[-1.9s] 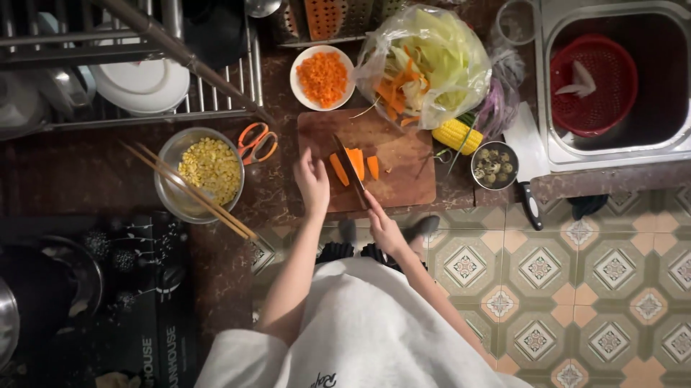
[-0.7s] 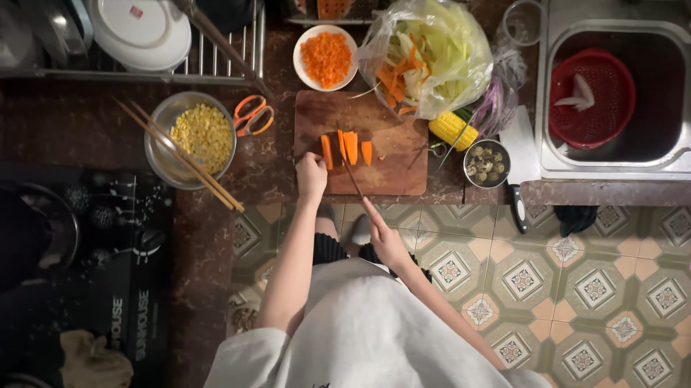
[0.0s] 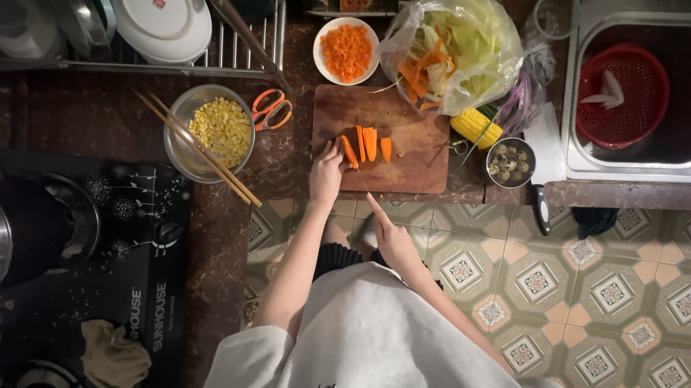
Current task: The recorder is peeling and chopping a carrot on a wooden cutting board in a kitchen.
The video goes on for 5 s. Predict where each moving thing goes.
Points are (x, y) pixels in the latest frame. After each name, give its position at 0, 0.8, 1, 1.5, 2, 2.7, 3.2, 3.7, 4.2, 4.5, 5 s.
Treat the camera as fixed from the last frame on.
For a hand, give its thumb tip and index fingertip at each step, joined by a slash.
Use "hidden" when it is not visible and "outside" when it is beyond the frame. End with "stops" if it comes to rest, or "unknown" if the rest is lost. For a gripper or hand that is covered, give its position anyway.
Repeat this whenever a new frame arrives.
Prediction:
kitchen knife with narrow blade: (361, 180) (354, 175) (366, 182) (366, 186) (377, 205) (363, 185) (352, 169) (346, 165) (353, 175) (352, 172) (402, 175)
left hand: (347, 163)/(344, 143) (347, 167)/(341, 163) (340, 165)/(341, 152) (338, 165)/(338, 143) (352, 167)/(338, 141) (341, 172)/(345, 152) (346, 172)/(345, 154) (342, 169)/(342, 156) (349, 153)/(348, 148) (330, 132)/(326, 125) (364, 138)/(353, 141)
right hand: (377, 223)/(373, 194) (374, 215)/(369, 188) (385, 224)/(381, 198) (383, 230)/(380, 203) (403, 259)/(400, 229) (383, 223)/(377, 195) (372, 213)/(366, 188) (365, 208)/(360, 183) (368, 208)/(364, 181) (371, 212)/(367, 185) (407, 223)/(409, 197)

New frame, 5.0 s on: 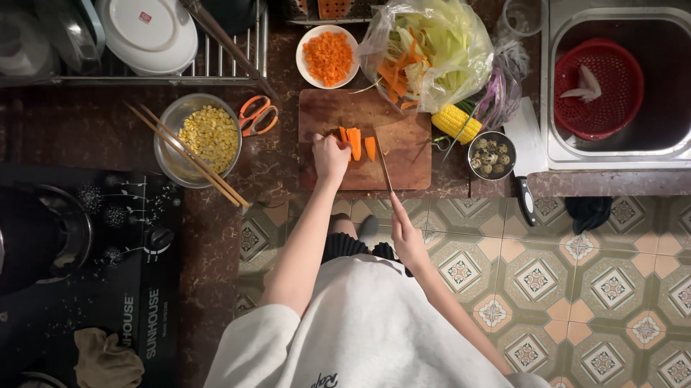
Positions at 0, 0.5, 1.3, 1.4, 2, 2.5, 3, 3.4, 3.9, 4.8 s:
kitchen knife with narrow blade: (385, 175) (338, 185) (334, 190) (334, 189) (336, 190) (353, 213) (336, 194) (333, 190) (335, 192) (357, 214)
carrot slice: (342, 137) (313, 165) (321, 167) stops
left hand: (348, 143)/(338, 146) (310, 166)/(309, 170) (314, 161)/(306, 156) (313, 160)/(307, 154) (314, 159)/(313, 153) stops
right hand: (393, 221)/(393, 195) (355, 224)/(347, 199) (353, 229)/(348, 203) (353, 229)/(348, 203) (353, 231)/(347, 203) (381, 260)/(375, 233) (359, 235)/(352, 209) (353, 229)/(347, 203) (354, 230)/(348, 204) (389, 261)/(381, 236)

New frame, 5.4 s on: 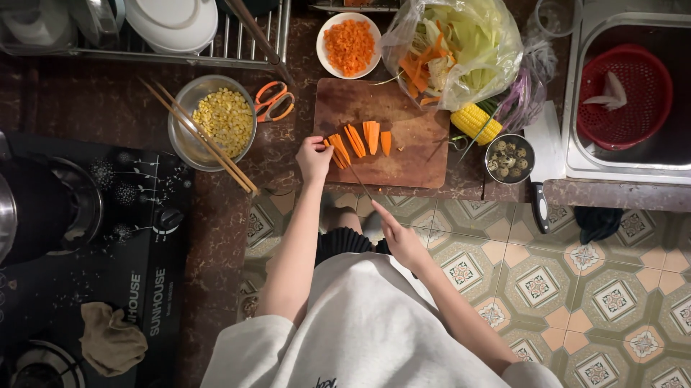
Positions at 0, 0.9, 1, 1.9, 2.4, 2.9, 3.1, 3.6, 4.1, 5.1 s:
kitchen knife with narrow blade: (360, 181) (366, 184) (365, 185) (350, 179) (363, 194) (388, 183) (405, 183) (415, 180) (360, 178) (352, 182)
carrot slice: (338, 151) (339, 154) (338, 155) (341, 155) (341, 150) (355, 141) stops
wide carrot slab: (371, 137) (371, 137) (371, 137) (371, 137) (371, 137) (371, 137) (377, 137) (371, 132) (331, 152) (335, 154)
left hand: (330, 145)/(320, 138) (332, 148)/(323, 140) (332, 148)/(323, 140) (327, 147)/(324, 138) (335, 145)/(327, 134) (347, 133)/(341, 121) (371, 127)/(362, 115) (373, 132)/(364, 125) (328, 165)/(328, 156) (331, 156)/(325, 145)
right hand: (382, 225)/(377, 201) (384, 228)/(380, 201) (383, 228)/(379, 201) (369, 220)/(363, 192) (387, 241)/(382, 212) (400, 235)/(398, 209) (410, 232)/(412, 207) (418, 229)/(420, 205) (376, 218)/(372, 194) (370, 222)/(365, 197)

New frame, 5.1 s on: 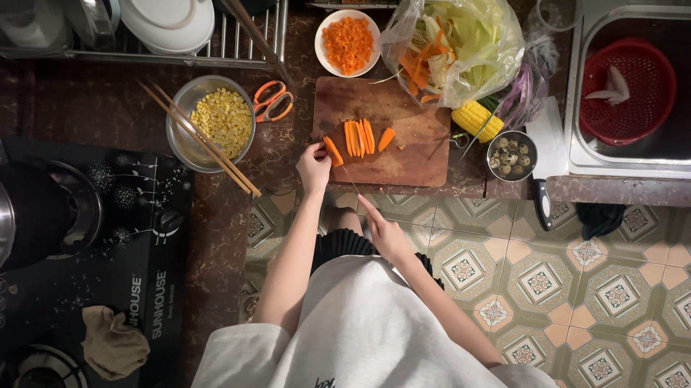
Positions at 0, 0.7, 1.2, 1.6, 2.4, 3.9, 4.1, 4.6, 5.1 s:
kitchen knife with narrow blade: (350, 180) (342, 175) (347, 164) (345, 169) (340, 174) (362, 157) (391, 150) (405, 168) (405, 181)
wide carrot slab: (333, 151) (335, 153) (334, 152) (334, 149) (334, 151) (345, 138) stops
left hand: (328, 154)/(322, 142) (329, 155)/(324, 145) (329, 154)/(323, 144) (324, 152)/(323, 142) (325, 154)/(325, 145) (335, 142)/(334, 133) (339, 133)/(339, 127) (381, 147)/(377, 146) (382, 141)/(382, 133)
right hand: (369, 220)/(363, 195) (359, 214)/(355, 188) (362, 204)/(359, 179) (362, 210)/(358, 185) (359, 213)/(353, 187) (368, 193)/(367, 168) (392, 197)/(396, 172) (407, 217)/(411, 192) (412, 222)/(414, 196)

